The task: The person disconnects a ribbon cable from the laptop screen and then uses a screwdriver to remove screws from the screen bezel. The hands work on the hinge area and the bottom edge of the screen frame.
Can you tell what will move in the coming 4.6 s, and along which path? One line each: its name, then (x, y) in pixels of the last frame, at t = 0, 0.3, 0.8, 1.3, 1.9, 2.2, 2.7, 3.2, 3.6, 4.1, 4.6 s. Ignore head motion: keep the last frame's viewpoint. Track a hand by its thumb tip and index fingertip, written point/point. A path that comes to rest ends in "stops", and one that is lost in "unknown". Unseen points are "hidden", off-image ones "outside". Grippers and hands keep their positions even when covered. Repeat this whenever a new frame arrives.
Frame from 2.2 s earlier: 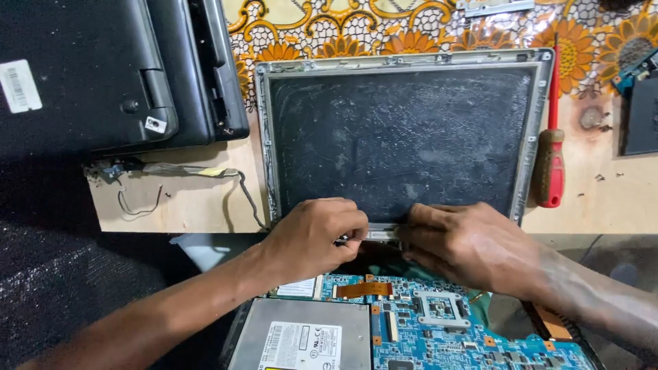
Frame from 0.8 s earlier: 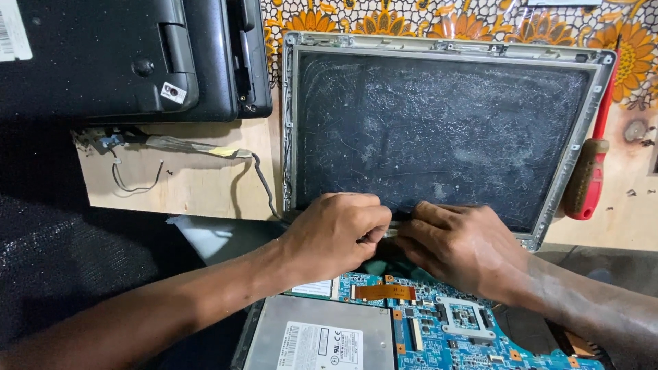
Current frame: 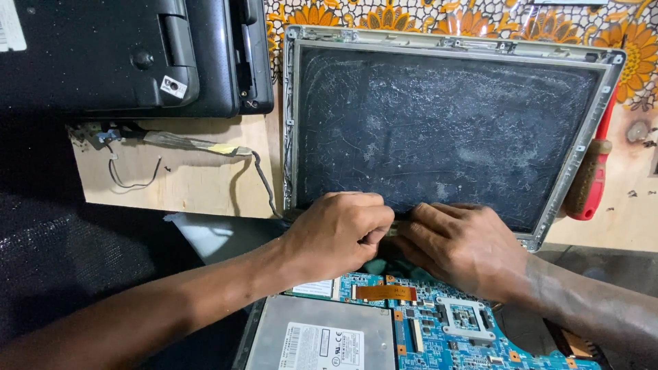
left hand: (359, 231)/(362, 240) (363, 226)/(361, 237) (361, 234)/(360, 244) (374, 232)/(361, 238) (372, 229)/(361, 239) (369, 227)/(366, 225) (369, 230)/(364, 235) (373, 232)/(359, 233) (365, 231)/(363, 230) (368, 231)/(372, 227) (359, 227)/(366, 239)
right hand: (399, 247)/(405, 233) (402, 249)/(396, 227) (399, 243)/(395, 230) (404, 244)/(398, 233) (397, 244)/(409, 243) (396, 248)/(402, 241) (404, 251)/(401, 236) (395, 242)/(393, 239) (392, 232)/(397, 233) (397, 240)/(396, 238) (397, 243)/(400, 240)

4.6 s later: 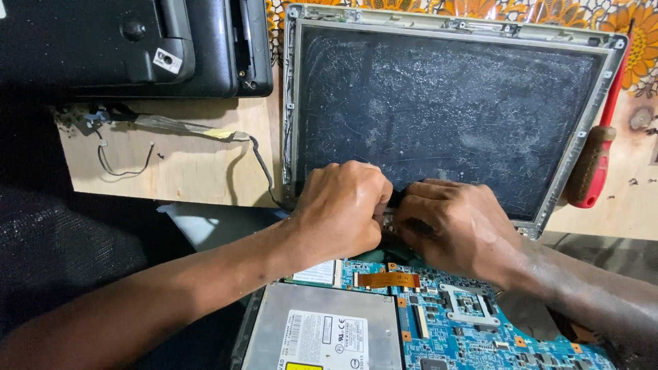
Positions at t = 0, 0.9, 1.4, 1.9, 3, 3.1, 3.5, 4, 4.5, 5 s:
left hand: (361, 211)/(368, 224) (380, 226)/(379, 230) (382, 220)/(387, 226) (377, 222)/(381, 236) (373, 219)/(376, 227) (373, 220)/(374, 227) (367, 216)/(367, 229) (374, 219)/(365, 227) (369, 220)/(363, 228) (372, 218)/(369, 226)
right hand: (399, 228)/(402, 225) (418, 244)/(409, 225) (421, 234)/(415, 223) (419, 238)/(403, 221) (411, 233)/(405, 220) (411, 233)/(406, 226) (414, 234)/(399, 219) (414, 234)/(395, 217) (413, 234)/(392, 217) (423, 234)/(418, 231)

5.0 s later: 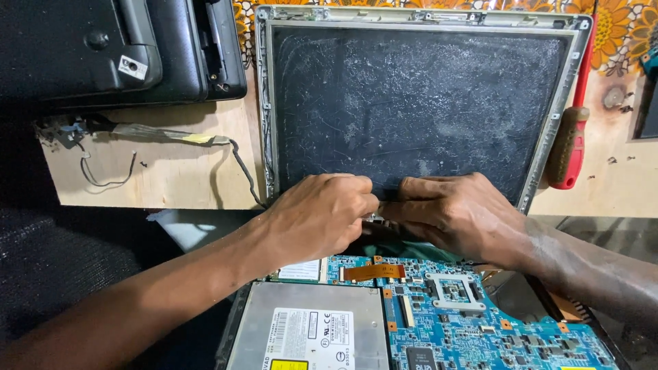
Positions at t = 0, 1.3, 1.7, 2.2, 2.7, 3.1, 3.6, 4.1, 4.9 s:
laptop screen in silver frame: (413, 111) (414, 117) (417, 120) (415, 125) (415, 125) (416, 130) stops
grey display cable with yellow tape: (197, 138) (197, 138) (197, 138) (197, 138) (197, 138) (197, 138) (197, 138) (197, 138) (188, 245)
left hand: (355, 213)/(353, 221) (363, 203)/(367, 213) (374, 215)/(371, 216) (388, 214)/(375, 214) (386, 215)/(380, 212) (384, 215)/(382, 205) (265, 268)/(272, 257) (221, 221)/(235, 170) (270, 231)/(288, 215)
right hand: (406, 224)/(401, 222) (402, 222)/(399, 217) (406, 221)/(402, 219) (458, 227)/(448, 221) (457, 223)/(465, 222) (450, 229)/(454, 225) (449, 221)/(453, 219) (453, 227)/(453, 224) (442, 230)/(451, 219)

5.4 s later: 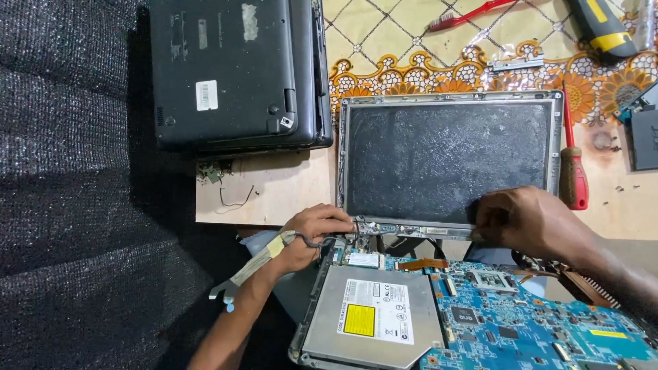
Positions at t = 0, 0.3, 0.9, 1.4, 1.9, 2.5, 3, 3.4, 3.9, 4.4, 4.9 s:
grey display cable with yellow tape: (275, 247) (274, 248) (277, 262) (278, 267) (280, 263) (273, 244) (281, 250) stops
left hand: (344, 240)/(356, 229) (343, 236)/(357, 233) (339, 237)/(369, 229) (352, 244)/(370, 233) (353, 243)/(371, 231) (326, 206)/(346, 200) (368, 220)/(377, 217) (367, 225)/(379, 229) (375, 231)/(382, 229) (386, 217)/(381, 215) (390, 229)/(388, 217)
right hand: (472, 238)/(477, 230) (472, 236)/(481, 229) (470, 232)/(481, 227) (458, 227)/(463, 226) (453, 228)/(452, 229) (459, 220)/(464, 222) (457, 222)/(464, 221) (461, 222)/(464, 220) (461, 220)/(464, 221) (461, 220)/(464, 220) (450, 222)/(452, 219)

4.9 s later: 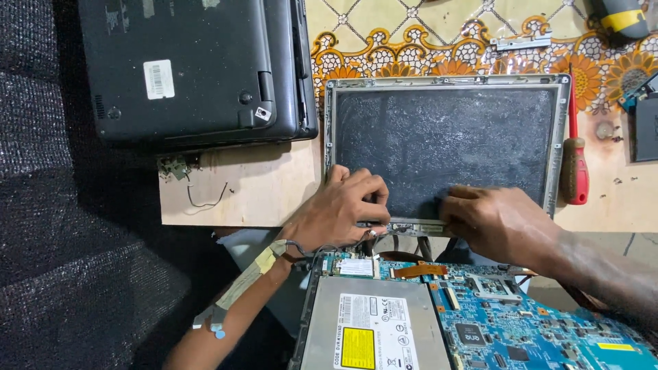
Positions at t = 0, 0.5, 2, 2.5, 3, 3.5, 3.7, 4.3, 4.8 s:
grey display cable with yellow tape: (265, 261) (266, 264) (274, 276) (271, 278) (257, 319) (262, 334) (295, 302) (291, 294) (281, 291)
left hand: (383, 234)/(381, 222) (376, 232)/(385, 223) (384, 228)/(388, 221) (387, 224)/(384, 223) (392, 247)/(389, 248) (389, 226)/(386, 234) (386, 225)/(388, 234) (397, 231)/(386, 233) (390, 240)/(373, 234)
right hand: (447, 224)/(448, 221) (449, 229)/(409, 210) (444, 243)/(399, 239) (442, 234)/(391, 235) (447, 234)/(399, 235) (454, 234)/(411, 230) (454, 236)/(421, 237) (444, 236)/(415, 234) (447, 235)/(420, 236)

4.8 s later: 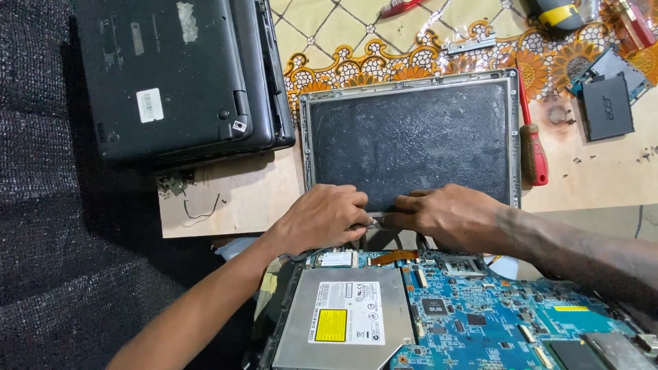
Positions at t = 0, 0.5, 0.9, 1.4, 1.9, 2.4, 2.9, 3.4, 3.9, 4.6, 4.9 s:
left hand: (367, 230)/(352, 226) (373, 229)/(368, 221) (375, 224)/(372, 220) (372, 223)/(369, 221) (372, 219)/(362, 220) (366, 221)/(358, 225) (361, 213)/(362, 214) (364, 227)/(356, 225) (359, 230)/(360, 231) (365, 222)/(364, 218) (363, 223)/(363, 223)
right hand: (416, 219)/(394, 223) (416, 217)/(396, 221) (415, 219)/(390, 226) (421, 211)/(396, 223) (416, 216)/(389, 223) (416, 219)/(391, 227) (418, 224)/(395, 226) (416, 224)/(395, 227) (421, 221)/(402, 227) (406, 219)/(373, 215) (410, 220)/(389, 218)

